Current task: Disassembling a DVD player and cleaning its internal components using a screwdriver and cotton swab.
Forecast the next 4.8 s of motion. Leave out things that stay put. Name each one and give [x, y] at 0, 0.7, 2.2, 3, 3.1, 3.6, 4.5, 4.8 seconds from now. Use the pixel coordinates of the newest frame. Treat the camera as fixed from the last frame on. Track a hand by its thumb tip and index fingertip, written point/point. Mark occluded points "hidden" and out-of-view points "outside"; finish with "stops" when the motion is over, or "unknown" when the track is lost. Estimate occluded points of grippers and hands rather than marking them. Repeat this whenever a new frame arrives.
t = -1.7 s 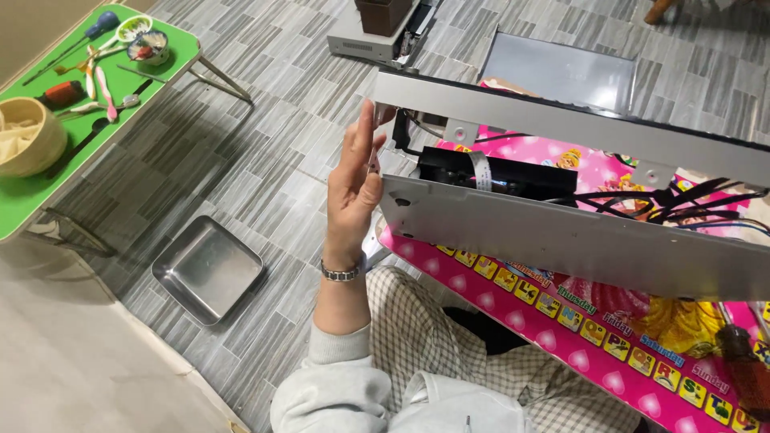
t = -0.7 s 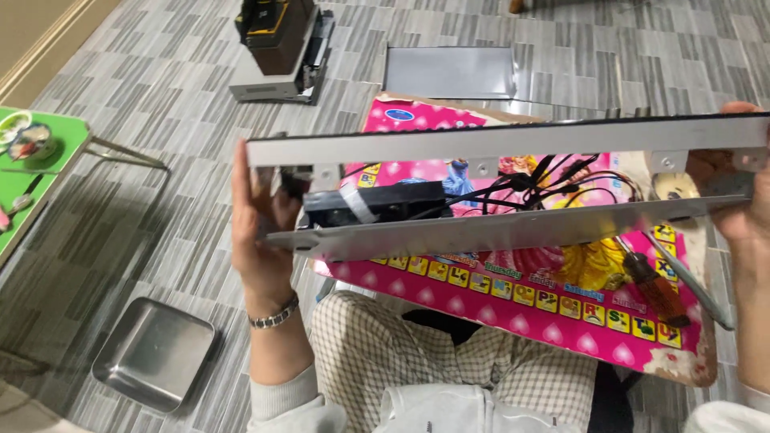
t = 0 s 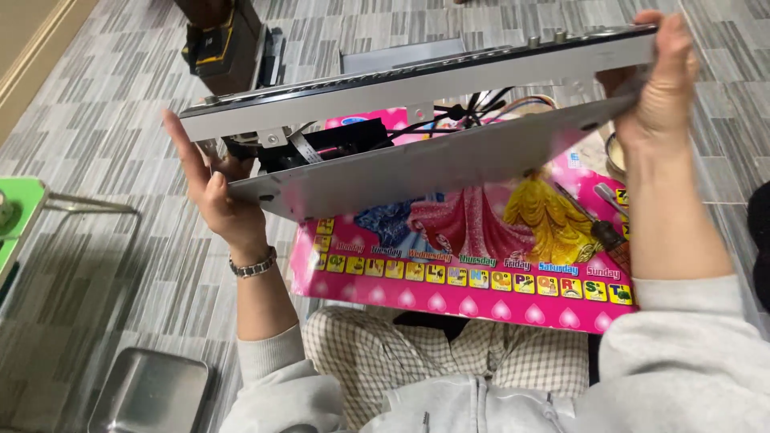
open gray DVD player chassis: [427, 162] [419, 207] [421, 200] stops
DVD player front panel with green circuit board: [421, 87] [442, 204] [435, 216] [439, 211] [440, 208] [436, 209] [406, 219] [422, 215]
gray and teal toothbrush: [618, 203] [618, 203] [618, 203] [618, 203] [618, 203] [618, 203] [673, 205] [514, 227]
left hand: [220, 177]/[175, 114] [263, 274]/[237, 222] [288, 251]/[280, 231] [286, 246]/[275, 225] [288, 245]/[274, 218] [277, 243]/[273, 217] [262, 247]/[257, 223] [263, 245]/[261, 221]
right hand: [676, 32]/[644, 27] [654, 196]/[631, 166] [598, 207]/[579, 186] [613, 179]/[583, 199] [619, 172]/[587, 200] [618, 159]/[568, 165] [659, 232]/[659, 210] [539, 270]/[522, 248]

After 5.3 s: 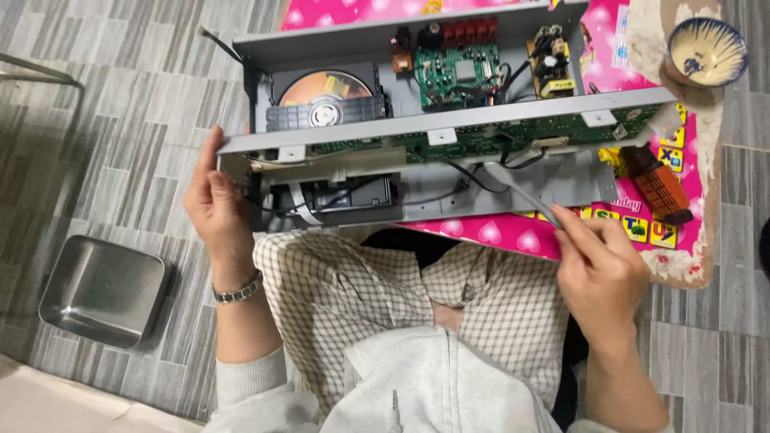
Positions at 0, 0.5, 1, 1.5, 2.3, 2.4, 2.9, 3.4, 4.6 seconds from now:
gray and teal toothbrush: [541, 207] [552, 190] [589, 195] [608, 194] [599, 178] [565, 182] [635, 189] [473, 132] [504, 172]
left hand: [216, 170]/[215, 133] [214, 170]/[221, 128] [219, 169]/[237, 139] [211, 164]/[233, 131] [217, 166]/[238, 139] [214, 165]/[238, 136] [208, 167]/[234, 135] [213, 172]/[236, 140] [211, 171]/[234, 134]
right hand: [563, 234]/[558, 209] [571, 221]/[568, 193] [584, 216]/[590, 197] [593, 218]/[592, 198] [591, 206]/[602, 183] [567, 209]/[564, 191] [518, 209]/[544, 197] [460, 149]/[492, 137] [508, 136]/[502, 154]

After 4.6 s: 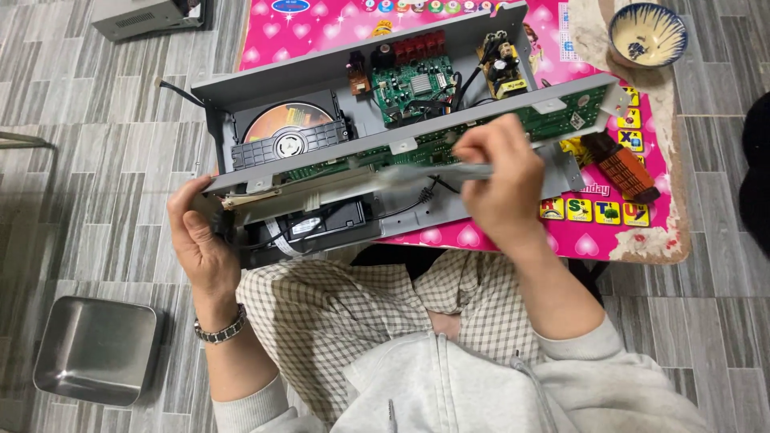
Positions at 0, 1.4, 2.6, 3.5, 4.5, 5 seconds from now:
DVD player front panel with green circuit board: [409, 156] [401, 150] [402, 152] [397, 151] [393, 161] [393, 168]
gray and teal toothbrush: [439, 173] [580, 162] [501, 125] [531, 179] [661, 67] [634, 126]
left hand: [190, 211]/[209, 173] [187, 208]/[208, 179] [177, 211]/[200, 177] [179, 215]/[200, 179] [347, 180]/[348, 138] [348, 162]/[364, 138]
right hand: [468, 137]/[466, 155] [599, 194]/[596, 166] [480, 137]/[501, 121] [501, 159]/[501, 181] [622, 90]/[596, 86] [583, 161]/[577, 149]

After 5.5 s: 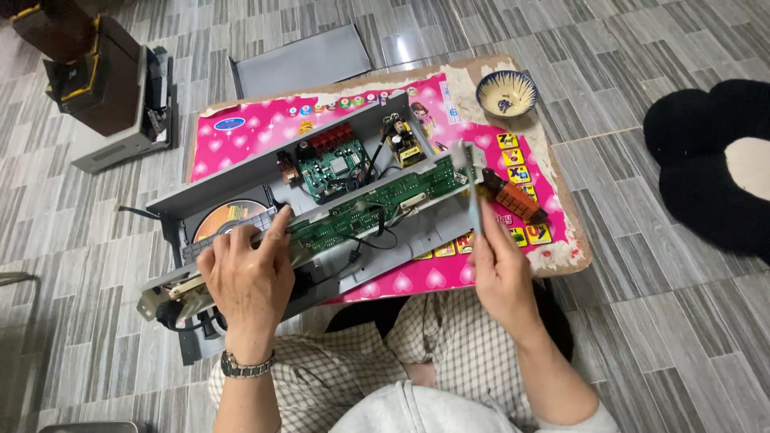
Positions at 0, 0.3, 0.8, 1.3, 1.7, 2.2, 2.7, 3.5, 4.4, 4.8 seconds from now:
gray and teal toothbrush: [474, 204] [439, 229] [469, 213] [467, 218] [457, 241] [477, 244] [464, 236] [465, 247] [448, 251] [429, 270]
right hand: [482, 236]/[481, 197] [440, 260]/[442, 226] [455, 253]/[463, 216] [455, 260]/[467, 221] [476, 282]/[472, 238] [493, 276]/[486, 236] [484, 272]/[475, 233] [474, 292]/[471, 249] [463, 297]/[458, 259] [448, 307]/[441, 270]

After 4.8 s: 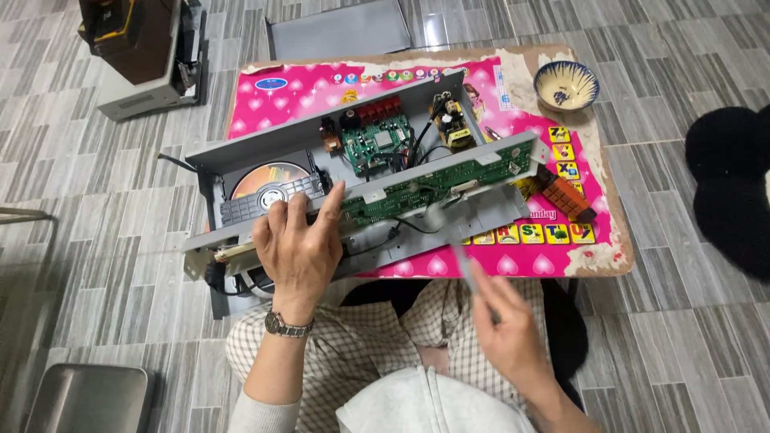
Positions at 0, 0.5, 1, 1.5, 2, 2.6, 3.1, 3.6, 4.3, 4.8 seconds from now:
DVD player front panel with green circuit board: [371, 204] [371, 207] [367, 208] [367, 209] [368, 209] [365, 207] [365, 209] [362, 209] [357, 216] [353, 213]
gray and teal toothbrush: [462, 259] [465, 266] [465, 273] [468, 243] [495, 237] [505, 245] [495, 233] [503, 258] [543, 208] [542, 219]
right hand: [478, 297]/[476, 260] [489, 295]/[485, 259] [498, 301]/[485, 260] [486, 289]/[479, 249] [503, 285]/[498, 248] [525, 290]/[510, 249] [520, 278]/[502, 241] [535, 286]/[509, 247] [557, 252]/[548, 214] [555, 263]/[549, 222]

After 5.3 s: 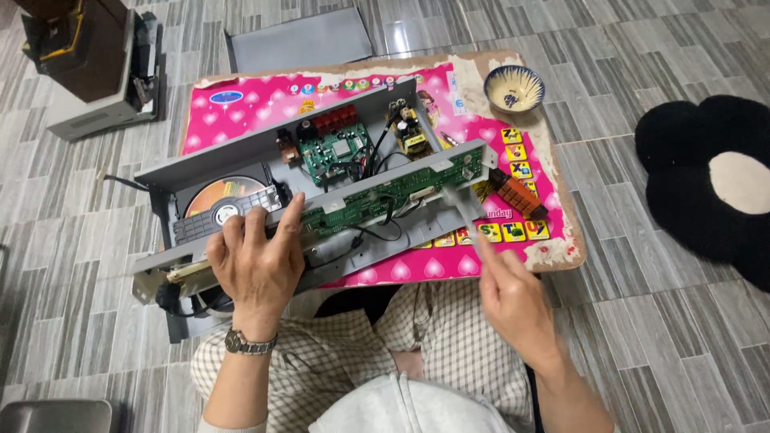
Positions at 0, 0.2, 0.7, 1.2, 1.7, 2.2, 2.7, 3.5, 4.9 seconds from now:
DVD player front panel with green circuit board: [325, 216] [327, 216] [330, 217] [328, 215] [331, 214] [331, 219] [335, 215] [336, 228] [328, 230]
gray and teal toothbrush: [473, 233] [457, 243] [449, 226] [486, 209] [388, 245] [398, 255] [413, 246] [402, 280] [388, 272]
right hand: [487, 273]/[481, 232] [475, 285]/[465, 246] [462, 268]/[459, 230] [483, 243]/[497, 206] [380, 281]/[399, 236] [391, 291]/[408, 243] [405, 296]/[417, 244] [415, 313]/[407, 271] [410, 311]/[397, 278]

